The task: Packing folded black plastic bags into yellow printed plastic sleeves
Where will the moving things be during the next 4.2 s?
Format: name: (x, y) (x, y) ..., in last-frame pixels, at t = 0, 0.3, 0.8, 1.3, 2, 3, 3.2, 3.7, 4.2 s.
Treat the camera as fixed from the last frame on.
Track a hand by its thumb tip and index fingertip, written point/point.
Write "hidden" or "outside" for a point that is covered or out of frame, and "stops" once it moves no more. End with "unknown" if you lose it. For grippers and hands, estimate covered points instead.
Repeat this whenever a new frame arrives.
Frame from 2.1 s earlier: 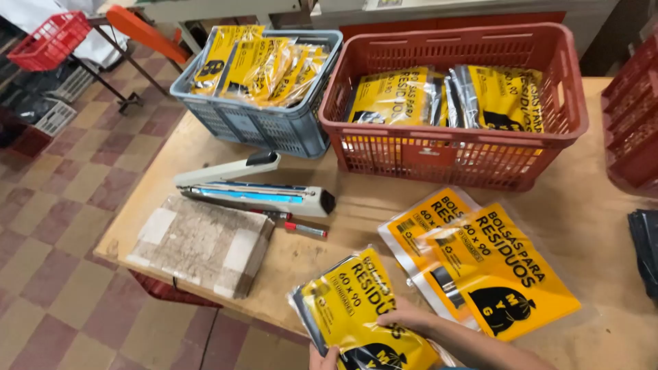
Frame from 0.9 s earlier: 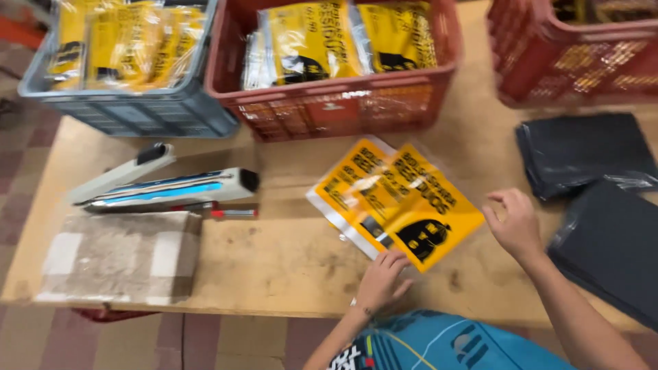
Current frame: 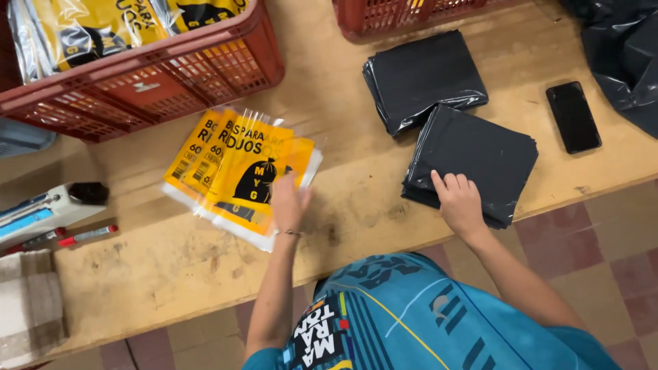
folded black plastic bags: (473, 162) (464, 166) (455, 177) (403, 177) (351, 197) (309, 222) stops
left hand: (309, 188)/(296, 173) (395, 187)/(384, 177) (421, 163)/(415, 151) (301, 169)/(302, 161) (285, 180)/(284, 181) (278, 230)/(258, 227) (273, 228)/(262, 227) (268, 229)/(262, 227) (279, 238)/(275, 234)
right hand: (446, 190)/(436, 174) (420, 210)/(407, 199) (431, 152)/(437, 124) (430, 157)/(429, 156) (370, 177)/(371, 180) (314, 149)/(321, 150) (314, 153)/(316, 152) (314, 142)/(313, 139) (330, 163)/(332, 159)

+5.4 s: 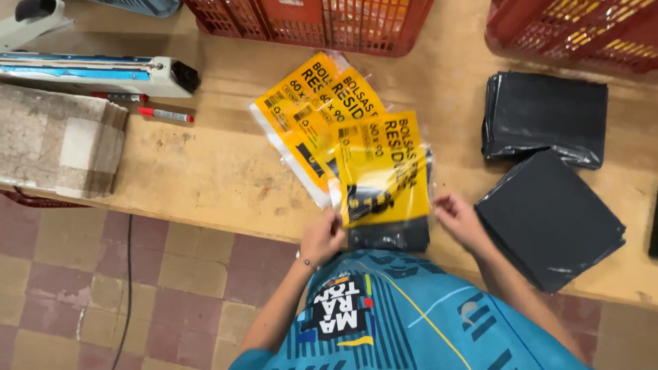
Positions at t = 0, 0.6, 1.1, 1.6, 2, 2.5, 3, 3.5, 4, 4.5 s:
yellow printed plastic sleeve: (380, 170) (283, 160) (230, 164) stops
folded black plastic bags: (388, 211) (287, 174) (196, 192) stops
yellow printed plastic sleeve: (339, 111) (339, 111) (339, 111) (339, 111) (339, 111) (355, 125) (352, 120) (355, 119) (362, 119) (347, 134)
folded black plastic bags: (550, 219) (550, 219) (551, 219) (443, 220) (451, 208) (433, 212) (440, 217) (432, 211) (397, 209) (389, 204)
left hand: (341, 231)/(339, 224) (240, 169)/(243, 158) (306, 197)/(303, 197) (419, 206)/(422, 193) (401, 172)/(403, 164) (379, 165)/(376, 167) (377, 160)/(368, 153) (387, 158)/(375, 159) (381, 162)/(379, 161) (377, 168)/(374, 167)
right hand: (436, 211)/(433, 201) (447, 201)/(458, 177) (505, 232)/(504, 225) (445, 221)/(480, 184) (471, 198)/(472, 197) (462, 212)/(463, 215) (471, 219)/(471, 220) (461, 213)/(462, 217) (413, 200)/(411, 197) (404, 134)/(409, 135)

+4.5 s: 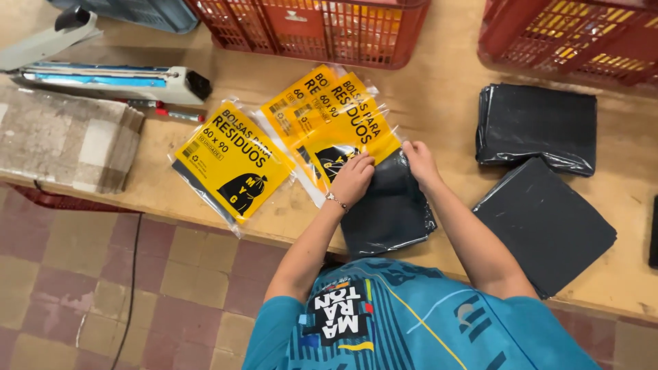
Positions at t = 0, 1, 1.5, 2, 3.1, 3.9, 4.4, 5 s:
yellow printed plastic sleeve: (347, 139) (351, 133) (351, 131) (371, 137) (267, 139) (219, 158) stops
folded black plastic bags: (388, 206) (388, 206) (388, 206) (388, 206) (280, 148) (184, 182) stops
folded black plastic bags: (545, 224) (545, 224) (545, 224) (545, 224) (545, 224) (540, 222) (540, 218) (420, 212)
left hand: (375, 171)/(372, 170) (336, 186)/(336, 183) (337, 187)/(339, 183) (344, 200)/(346, 194) (209, 168)/(222, 149) (351, 188)/(349, 186) (398, 213)/(393, 211) (398, 187)/(401, 177)
right hand: (402, 140)/(407, 142) (424, 146)/(421, 146) (422, 142)/(419, 146) (433, 177)/(433, 180) (421, 194)/(428, 178) (497, 246)/(498, 226) (505, 236)/(498, 217) (444, 212)/(448, 208)

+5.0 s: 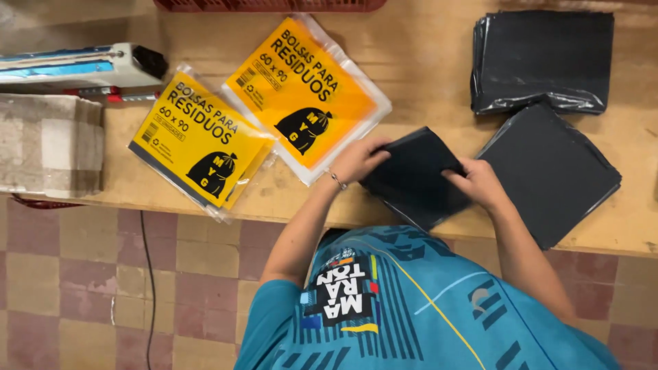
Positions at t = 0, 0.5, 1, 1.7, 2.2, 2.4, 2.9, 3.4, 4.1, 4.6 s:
yellow printed plastic sleeve: (303, 95) (300, 94) (296, 89) (295, 89) (296, 87) (294, 86) (299, 87) (332, 125) (301, 137) (185, 136)
folded black plastic bags: (416, 178) (418, 173) (401, 158) (396, 171) (392, 163) (385, 164) (356, 182) (356, 182) (324, 139) (145, 167)
left hand: (390, 154)/(393, 141) (332, 128)/(328, 127) (335, 124)/(328, 123) (330, 126)/(326, 122) (334, 124)/(327, 125) (333, 119)/(326, 120) (337, 131)/(335, 133) (317, 202)/(316, 198) (261, 146)/(267, 141) (215, 170)/(216, 162)
right hand: (442, 174)/(446, 169) (449, 170)/(445, 158) (432, 157)/(432, 146) (428, 168)/(428, 160) (423, 161)/(425, 153) (414, 162)/(416, 151) (377, 121)/(385, 115) (398, 167)/(406, 172) (411, 176)/(402, 166) (497, 200)/(498, 185)

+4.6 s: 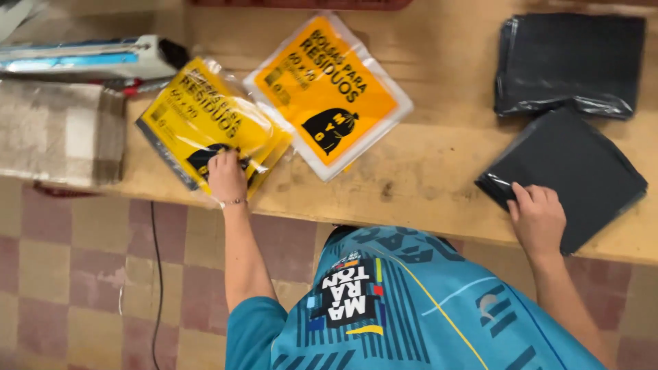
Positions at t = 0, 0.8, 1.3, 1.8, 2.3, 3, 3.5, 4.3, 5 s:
yellow printed plastic sleeve: (327, 92) (327, 92) (323, 87) (322, 87) (322, 84) (322, 85) (320, 84) (321, 86) (346, 113)
folded black plastic bags: (563, 177) (446, 178) (440, 175) (444, 163) (425, 165) (424, 168) (423, 166) (380, 169) (378, 179)
left hand: (232, 161)/(234, 153) (413, 163)/(409, 157) (358, 145)/(348, 136) (353, 128)/(351, 127) (349, 113)/(342, 118) (366, 119)/(353, 124) (356, 122)/(352, 117) (362, 124)/(359, 122) (331, 192)/(330, 189)
right hand: (514, 201)/(516, 186) (419, 199)/(415, 180) (470, 167)/(473, 159) (475, 160)/(474, 153) (454, 162)/(455, 159) (452, 165)/(454, 163) (451, 165)/(451, 163) (394, 159)/(391, 151) (409, 153)/(419, 163)

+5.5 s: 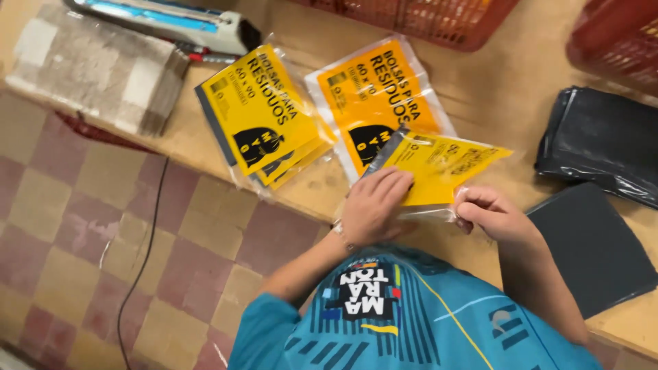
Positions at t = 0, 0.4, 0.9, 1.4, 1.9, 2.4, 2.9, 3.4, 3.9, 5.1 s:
yellow printed plastic sleeve: (437, 173) (315, 107) (259, 108) stops
folded black plastic bags: (411, 190) (320, 127) (218, 123) stops
yellow printed plastic sleeve: (375, 98) (375, 98) (375, 98) (375, 98) (375, 98) (394, 102) (391, 101) (400, 97) (388, 93) (384, 95)
folded black plastic bags: (591, 247) (591, 247) (588, 249) (587, 248) (490, 235) (473, 223) (476, 205) (445, 193) (468, 196) (397, 196)
left hand: (409, 225)/(413, 177) (269, 109)/(277, 97) (294, 151)/(289, 145) (436, 209)/(434, 203) (462, 209)/(459, 200) (393, 167)/(387, 151) (395, 148)/(392, 144) (405, 140)/(400, 139) (395, 138)/(395, 137) (401, 148)/(399, 147)
right hand: (457, 207)/(453, 218) (492, 231)/(506, 210) (527, 252)/(529, 246) (529, 258)/(528, 244) (465, 240)/(481, 221) (497, 231)/(494, 220) (505, 217)/(504, 213) (468, 202)/(468, 198) (494, 207)/(495, 202) (431, 150)/(438, 149)

